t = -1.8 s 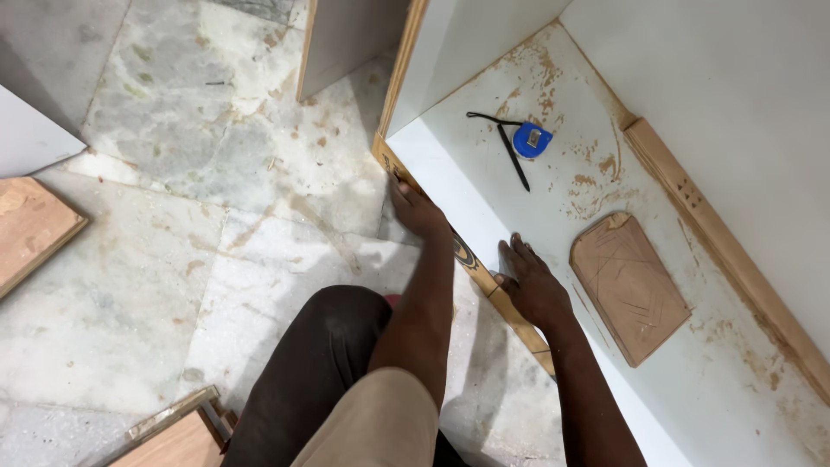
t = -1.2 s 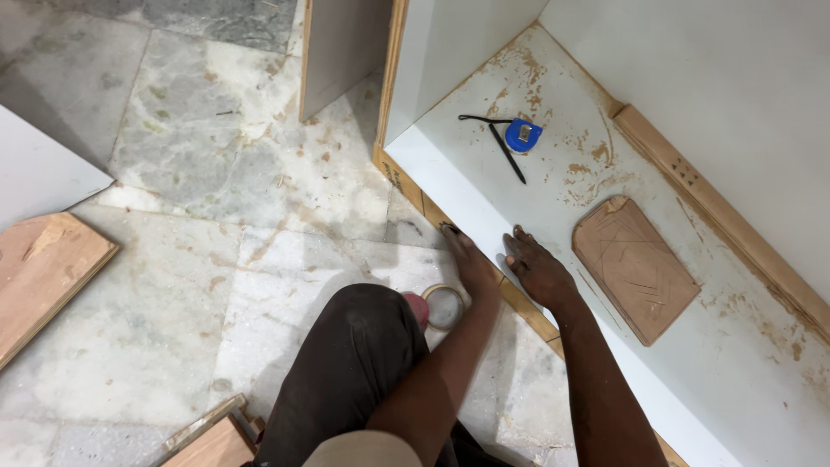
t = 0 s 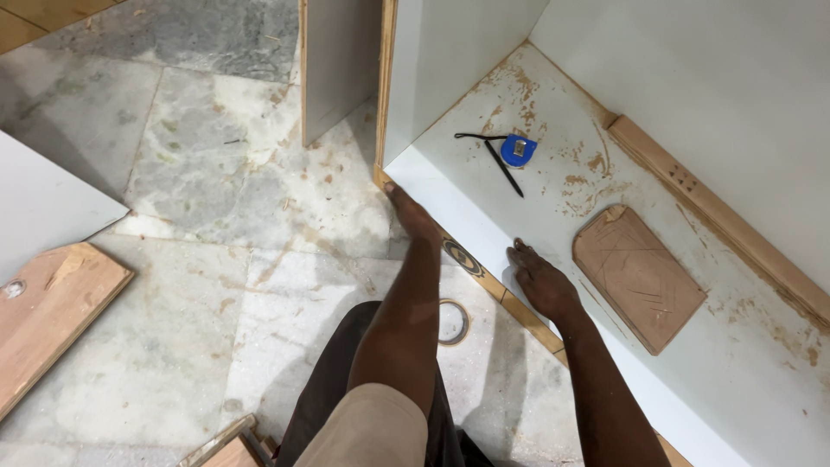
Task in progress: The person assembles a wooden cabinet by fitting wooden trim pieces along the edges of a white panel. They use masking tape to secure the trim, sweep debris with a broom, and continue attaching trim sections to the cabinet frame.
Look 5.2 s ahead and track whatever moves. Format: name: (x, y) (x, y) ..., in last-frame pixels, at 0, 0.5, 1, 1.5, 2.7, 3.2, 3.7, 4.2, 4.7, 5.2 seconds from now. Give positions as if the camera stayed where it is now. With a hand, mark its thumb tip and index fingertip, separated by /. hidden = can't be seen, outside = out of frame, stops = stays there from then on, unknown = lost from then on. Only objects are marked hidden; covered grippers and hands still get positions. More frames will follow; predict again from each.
left hand: (386, 189)/(394, 183) (436, 246)/(434, 243) (540, 377)/(540, 396) (463, 338)/(463, 333) (432, 238)/(417, 254) (430, 244)/(418, 256) (439, 256)/(430, 260) (433, 260)/(428, 260) (432, 253)/(431, 269) (433, 241)/(433, 264)
right hand: (521, 269)/(512, 251) (539, 288)/(518, 261) (575, 421)/(574, 394) (515, 425)/(501, 407) (541, 383)/(543, 378) (546, 364)/(548, 356) (600, 370)/(577, 369) (627, 408)/(599, 402) (527, 320)/(521, 338) (575, 332)/(565, 378)

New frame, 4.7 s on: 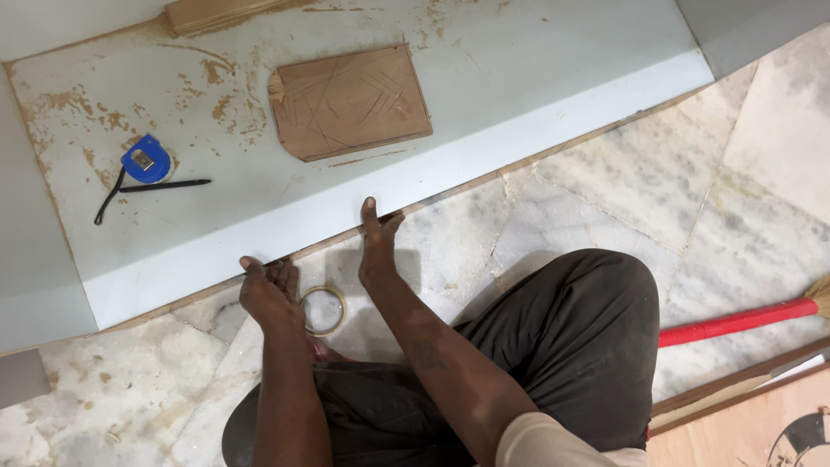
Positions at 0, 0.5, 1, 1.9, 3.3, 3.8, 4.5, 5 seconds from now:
left hand: (243, 259)/(268, 261) (227, 255)/(264, 254) (231, 243)/(261, 252) (465, 224)/(471, 183) (582, 153)/(613, 125) (580, 154)/(612, 126) (585, 146)/(615, 120) (593, 134)/(615, 102)
right hand: (378, 203)/(399, 207) (421, 162)/(454, 194) (541, 146)/(531, 144) (539, 160)/(562, 171) (616, 155)/(666, 130) (584, 170)/(632, 151) (618, 154)/(654, 133) (586, 142)/(628, 122)

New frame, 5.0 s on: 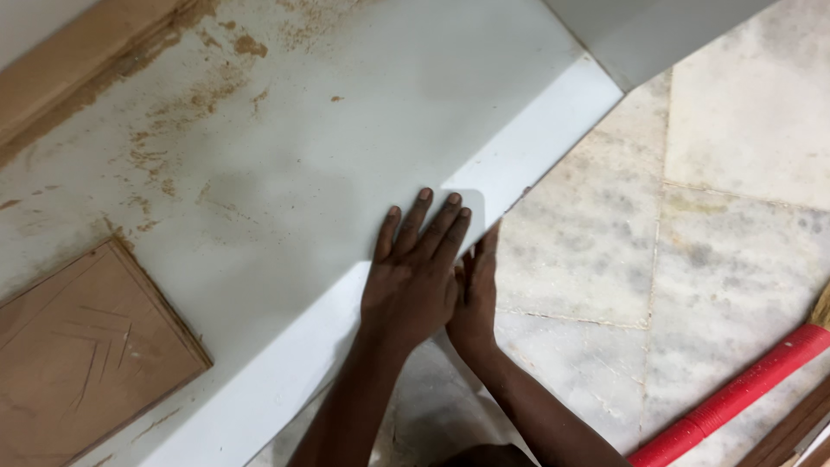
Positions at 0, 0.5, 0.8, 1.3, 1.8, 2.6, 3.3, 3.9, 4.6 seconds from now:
left hand: (452, 267)/(461, 212) (439, 249)/(457, 202) (436, 249)/(456, 204) (446, 261)/(465, 212) (443, 278)/(469, 233) stops
right hand: (453, 259)/(493, 216) (505, 210)/(529, 169) (520, 188)/(536, 156) (577, 177)/(560, 144) (604, 161)/(599, 139) (586, 173)/(629, 135) (626, 164)/(632, 128) (612, 172)/(613, 144) (606, 172)/(660, 129)

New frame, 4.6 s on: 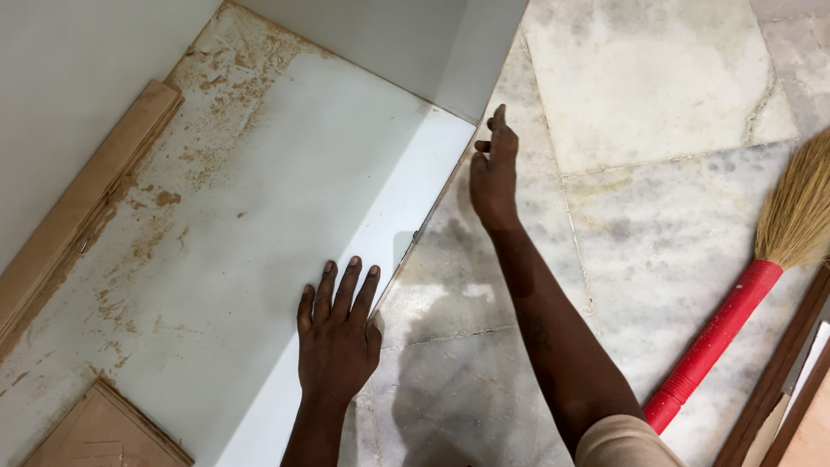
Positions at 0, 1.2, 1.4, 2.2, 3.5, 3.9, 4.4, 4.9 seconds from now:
left hand: (366, 322)/(373, 270) (366, 320)/(367, 267) (364, 320)/(367, 268) (366, 313)/(368, 262) (363, 310)/(353, 261) (350, 324)/(346, 268) outside outside
right hand: (480, 159)/(500, 105) (487, 145)/(471, 108) (491, 150)/(471, 125) (474, 140)/(510, 101) (458, 131)/(473, 123) (427, 198)/(432, 185) (314, 373)/(360, 346) outside

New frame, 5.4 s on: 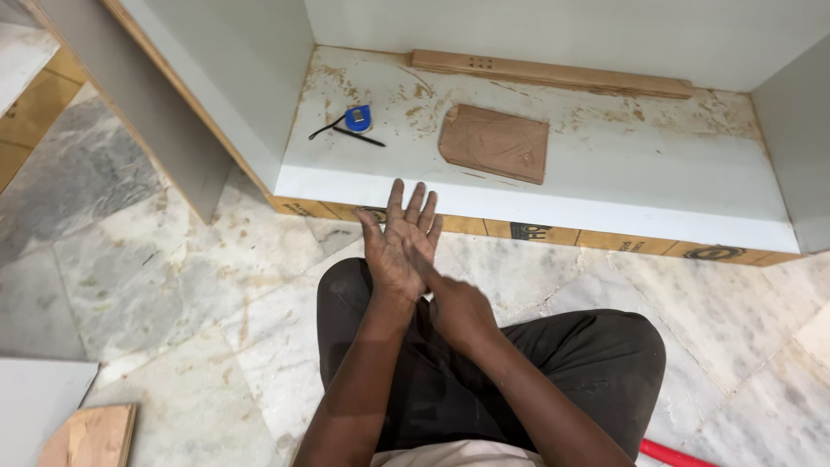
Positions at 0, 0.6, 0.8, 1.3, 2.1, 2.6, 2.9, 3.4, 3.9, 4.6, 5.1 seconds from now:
left hand: (352, 210)/(402, 177) (257, 234)/(299, 180) (234, 259)/(271, 198) (109, 333)/(149, 247) (308, 287)/(291, 251) (230, 233)/(272, 208) (284, 160)/(282, 160) (299, 159)/(281, 160) (296, 162)/(276, 155) (296, 162)/(284, 152) (283, 145)/(254, 135)
right hand: (434, 302)/(410, 245) (384, 306)/(343, 245) (349, 281)/(311, 224) (301, 348)/(281, 338) (284, 260)/(266, 282) (302, 220)/(289, 188) (330, 163)/(316, 123) (317, 155)/(310, 114) stops

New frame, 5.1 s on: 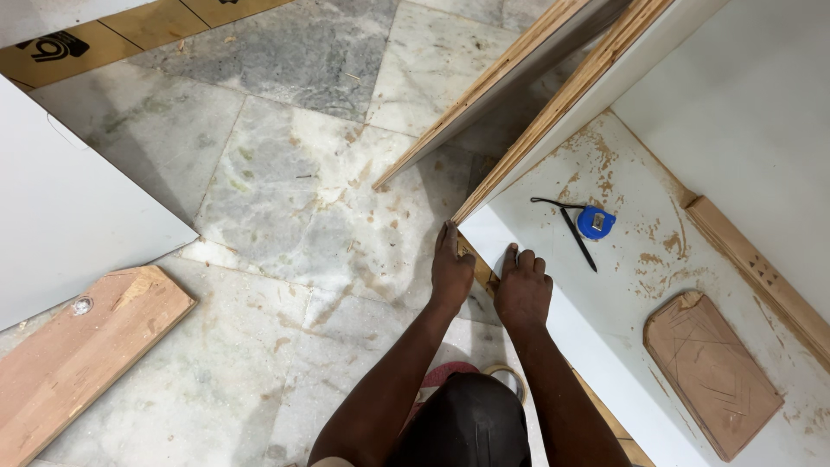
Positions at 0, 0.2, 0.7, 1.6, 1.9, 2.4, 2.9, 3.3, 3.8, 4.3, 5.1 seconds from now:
roll of masking tape: (503, 383) (503, 383) (503, 383) (483, 460) outside hidden hidden hidden hidden outside outside
left hand: (468, 255)/(449, 220) (457, 248)/(445, 219) (470, 261)/(469, 266) outside (455, 461)/(461, 441) outside outside outside outside outside outside
right hand: (489, 283)/(516, 247) (489, 283)/(514, 246) (494, 307)/(517, 271) outside outside outside outside outside outside outside outside

